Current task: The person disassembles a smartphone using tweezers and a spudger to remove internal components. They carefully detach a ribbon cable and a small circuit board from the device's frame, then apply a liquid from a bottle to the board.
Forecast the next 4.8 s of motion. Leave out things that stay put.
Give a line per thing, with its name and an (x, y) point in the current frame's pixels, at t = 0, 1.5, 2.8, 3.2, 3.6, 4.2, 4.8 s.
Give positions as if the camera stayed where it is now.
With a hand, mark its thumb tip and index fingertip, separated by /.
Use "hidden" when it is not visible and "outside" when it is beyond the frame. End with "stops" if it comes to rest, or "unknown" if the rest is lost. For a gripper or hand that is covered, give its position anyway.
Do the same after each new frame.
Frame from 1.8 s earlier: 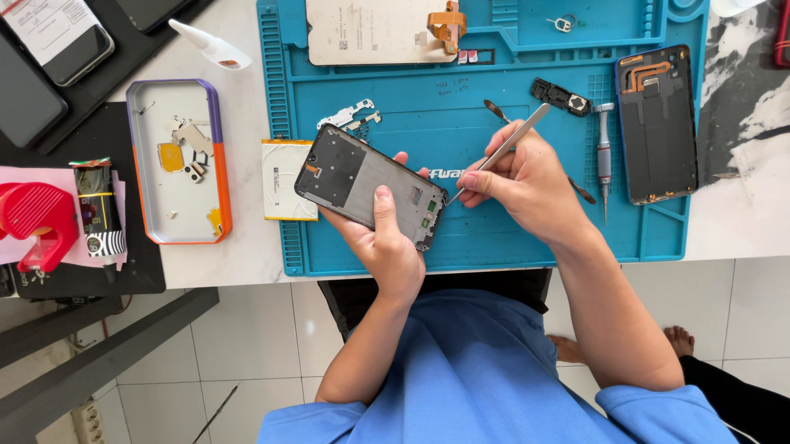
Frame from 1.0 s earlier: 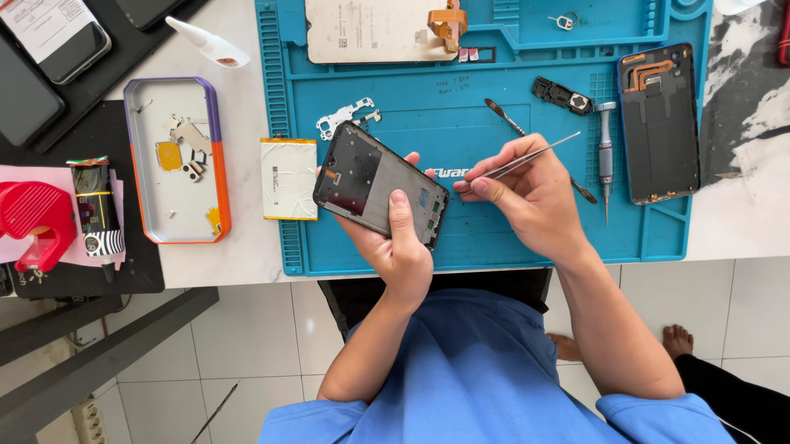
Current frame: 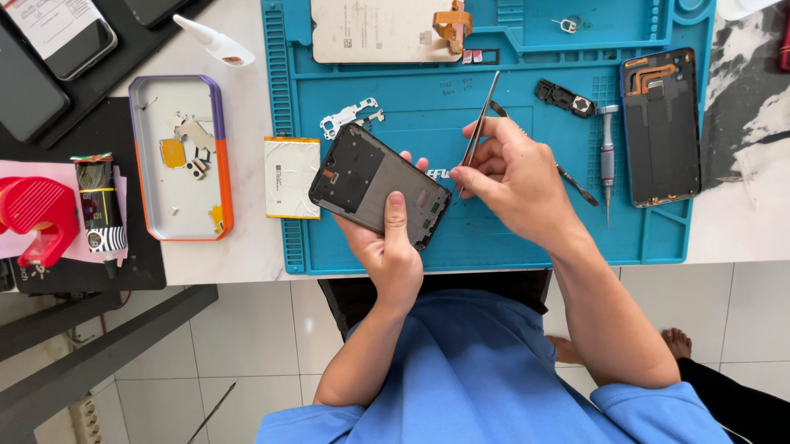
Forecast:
metal tweezers: (478, 130) (505, 119) (486, 125) (486, 126) (487, 128) (489, 140) (477, 164)
left hand: (400, 192)/(351, 160) (400, 191)/(376, 164) (396, 186)/(365, 164) (397, 188)/(368, 163) (398, 188)/(372, 164) stops
right hand: (459, 173)/(463, 132) (474, 155)/(488, 116) (459, 169)/(467, 140) (462, 166)/(466, 143) (464, 165)/(467, 142) (460, 177)/(466, 156) (453, 200)/(458, 177)

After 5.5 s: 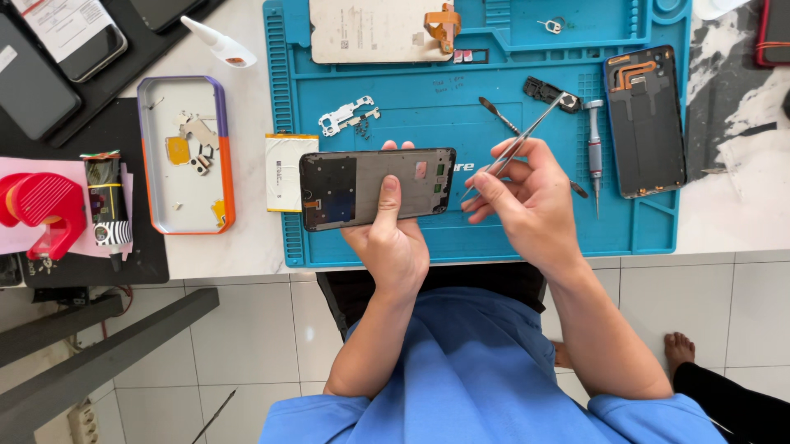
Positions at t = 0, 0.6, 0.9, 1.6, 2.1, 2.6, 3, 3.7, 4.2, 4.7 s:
smartphone frame with mainboard: (377, 187) (377, 185) (378, 184) (476, 197) (388, 158) (372, 176) (408, 197) (467, 204) (413, 172) (425, 175)
metal tweezers: (513, 146) (501, 151) (505, 159) (545, 146) (520, 157) stops
left hand: (391, 176)/(362, 155) (392, 175)/(361, 154) (392, 173)/(361, 153) (470, 191)/(463, 186) (412, 160)/(401, 130) (388, 177)/(370, 138) (425, 198)/(424, 166) (473, 245)/(432, 165) (368, 166)/(437, 135) (388, 174)/(456, 148)
right hand: (480, 177)/(493, 155) (464, 186)/(477, 165) (471, 185)/(485, 166) (539, 175)/(530, 154) (532, 179)/(535, 164) (473, 237)/(514, 124) (443, 262)/(425, 166) (474, 214)/(491, 201) (476, 239)/(479, 213) (480, 196)/(478, 202)

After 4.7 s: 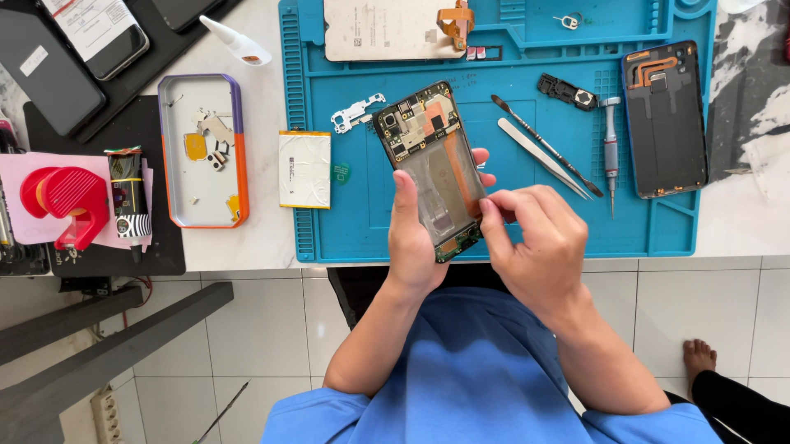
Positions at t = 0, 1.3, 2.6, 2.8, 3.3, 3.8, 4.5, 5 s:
smartphone frame with mainboard: (434, 173) (439, 196) (452, 203) (448, 199) (460, 181) (462, 181) (447, 178) (448, 174)
orange ribbon cable: (463, 180) (468, 213) (470, 218) (468, 214) (477, 198) stops
small green circuit board: (459, 243) (455, 269) (451, 273) (450, 270) (457, 250) (460, 247) (450, 244) (453, 242)
left hand: (397, 172)/(466, 147) (466, 211)/(472, 193) (464, 219)/(479, 198) (460, 210)/(476, 192) (479, 177)/(480, 175) (479, 176)/(475, 178) (467, 172)/(464, 170) (463, 167)/(462, 164)
right hand: (489, 194)/(488, 200) (488, 217)/(489, 212) (481, 181)/(502, 183) (478, 174)/(479, 166) (490, 159)/(490, 158) (492, 172)/(493, 168) (491, 207)/(495, 210) (466, 212)/(465, 155)

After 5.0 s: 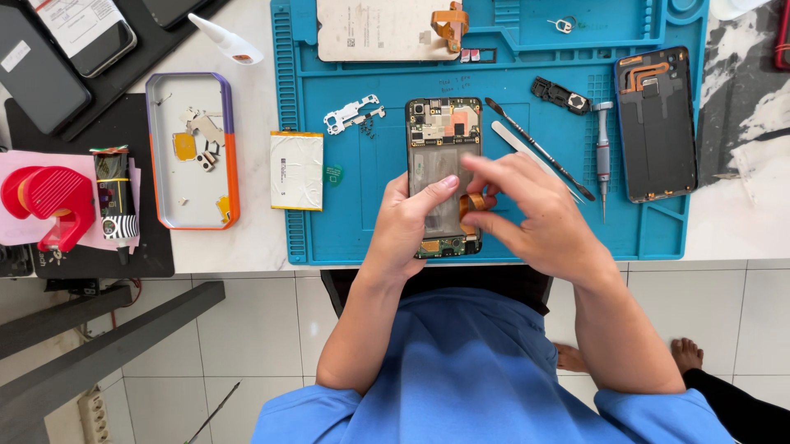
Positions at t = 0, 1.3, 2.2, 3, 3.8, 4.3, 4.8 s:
smartphone frame with mainboard: (444, 178) (440, 166) (439, 164) (441, 165) (433, 159) (423, 155) (423, 156)
orange ribbon cable: (472, 208) (468, 210) (468, 209) hidden (474, 195) (481, 196) (488, 194)
small green circuit board: (448, 247) (448, 230) (445, 230) (444, 230) (445, 217) stops
left hand: (460, 171)/(458, 167) (456, 158)/(452, 150) (456, 155)/(453, 148) (465, 159)/(460, 150) (451, 154)/(448, 148) (452, 158)/(445, 139) (457, 174)/(444, 140)
right hand: (462, 216)/(461, 159) (478, 200)/(485, 208) (470, 197)/(456, 186) (477, 200)/(475, 211) (470, 199)/(469, 166) (492, 221)/(500, 191) (489, 210)/(484, 199)

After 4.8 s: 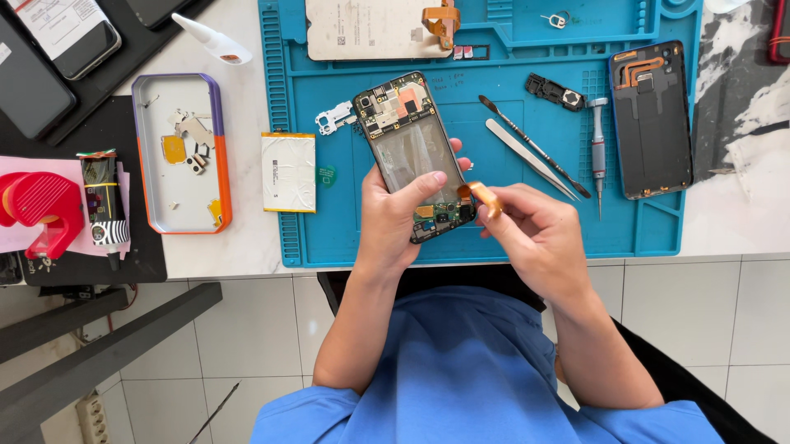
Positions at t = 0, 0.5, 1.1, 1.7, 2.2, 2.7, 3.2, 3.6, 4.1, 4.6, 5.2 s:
smartphone frame with mainboard: (415, 157) (416, 157) (427, 154) (419, 152) (419, 153) (417, 152) (415, 150) (415, 148) (415, 148) (409, 139) (409, 139)
orange ribbon cable: (481, 194) (489, 192) (470, 179) (460, 185) (480, 179) (472, 175) (467, 169) (466, 167) (474, 172) (417, 204) (479, 228)
small green circuit board: (439, 216) (449, 217) (457, 211) (455, 208) (458, 203) (458, 201) (451, 201) (452, 202) (447, 205) (395, 210) (431, 213)
left hand: (449, 175)/(436, 140) (455, 183)/(435, 137) (448, 185)/(387, 125) (470, 219)/(451, 194) (462, 207)/(455, 193) (461, 204)/(456, 195) (455, 201)/(448, 187) (457, 198)/(454, 189) (453, 206)/(450, 191) (416, 224)/(403, 193) (446, 221)/(432, 191)
right hand: (482, 210)/(477, 200) (477, 196)/(478, 194) (485, 188)/(479, 191) (483, 186)/(474, 192) (479, 178)/(481, 184) (480, 183)/(484, 186) (468, 187)/(470, 168) (469, 183)/(478, 164) (485, 187)/(492, 146) (484, 189)/(483, 179) (464, 225)/(465, 206)

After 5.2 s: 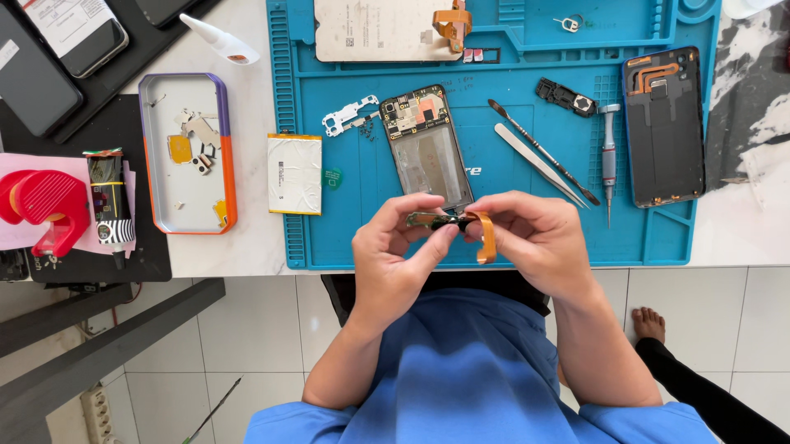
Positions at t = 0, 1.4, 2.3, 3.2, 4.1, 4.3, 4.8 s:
orange ribbon cable: (486, 236) (498, 206) (484, 161) stops
small green circuit board: (438, 220) (430, 207) (432, 199) (467, 201) (459, 218) (461, 231) (445, 232)
tiny black rubber cap: hidden (454, 204) (441, 184) hidden (478, 202) (479, 211) (496, 220)
left hand: (453, 228)/(440, 197) (428, 204)/(426, 199) (424, 204)/(406, 217) (463, 214)/(472, 198) (457, 230)/(450, 193) (454, 240)/(455, 199) (448, 257)/(461, 214)
right hand: (471, 232)/(472, 213) (509, 187)/(503, 188) (454, 206)/(450, 200) (472, 193)/(473, 189) (486, 198)/(484, 198) (491, 208)/(486, 207) (504, 218)/(498, 216)

